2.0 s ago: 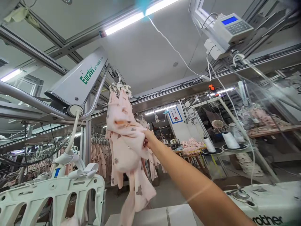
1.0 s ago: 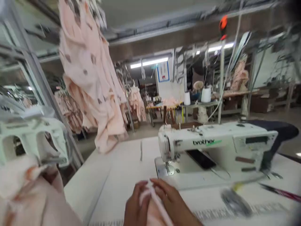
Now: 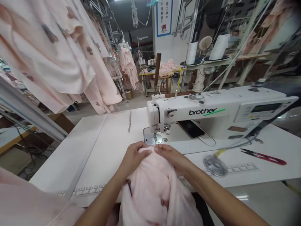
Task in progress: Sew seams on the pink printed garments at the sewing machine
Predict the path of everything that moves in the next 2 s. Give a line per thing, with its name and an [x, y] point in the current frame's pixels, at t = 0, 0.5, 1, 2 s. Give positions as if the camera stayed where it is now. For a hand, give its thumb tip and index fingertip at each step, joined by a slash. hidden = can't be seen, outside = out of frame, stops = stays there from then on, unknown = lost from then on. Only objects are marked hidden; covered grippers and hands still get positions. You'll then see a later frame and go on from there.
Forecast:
pink printed fleece garment: [154, 191] [159, 178] [160, 177] [160, 179]
left hand: [151, 152]/[149, 154] [154, 141]/[156, 141] [153, 139]/[155, 140] [152, 137]/[154, 137]
right hand: [155, 148]/[155, 154] [161, 141]/[161, 142] [163, 139]/[163, 142] [162, 137]/[162, 138]

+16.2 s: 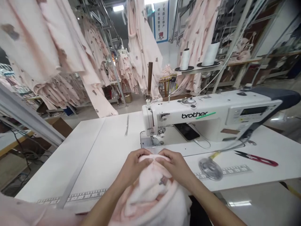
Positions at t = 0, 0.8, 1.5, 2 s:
pink printed fleece garment: [151, 193] [155, 175] [156, 176] [156, 179]
left hand: [152, 158]/[153, 158] [149, 141]/[150, 142] [148, 140]/[149, 141] [148, 138]/[149, 138]
right hand: [158, 156]/[159, 160] [159, 141]/[159, 142] [159, 139]/[159, 142] [157, 138]/[158, 141]

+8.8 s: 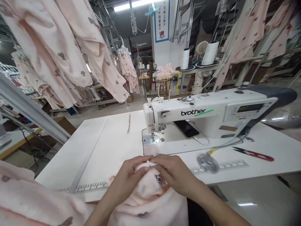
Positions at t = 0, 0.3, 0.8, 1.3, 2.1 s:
pink printed fleece garment: [148, 201] [150, 181] [154, 174] [155, 162] [155, 170]
left hand: [148, 166]/[153, 157] [151, 145]/[153, 149] [151, 138]/[152, 140] [151, 138]/[152, 138] [150, 136]/[152, 136]
right hand: [156, 165]/[151, 170] [156, 144]/[158, 146] [159, 138]/[159, 140] stops

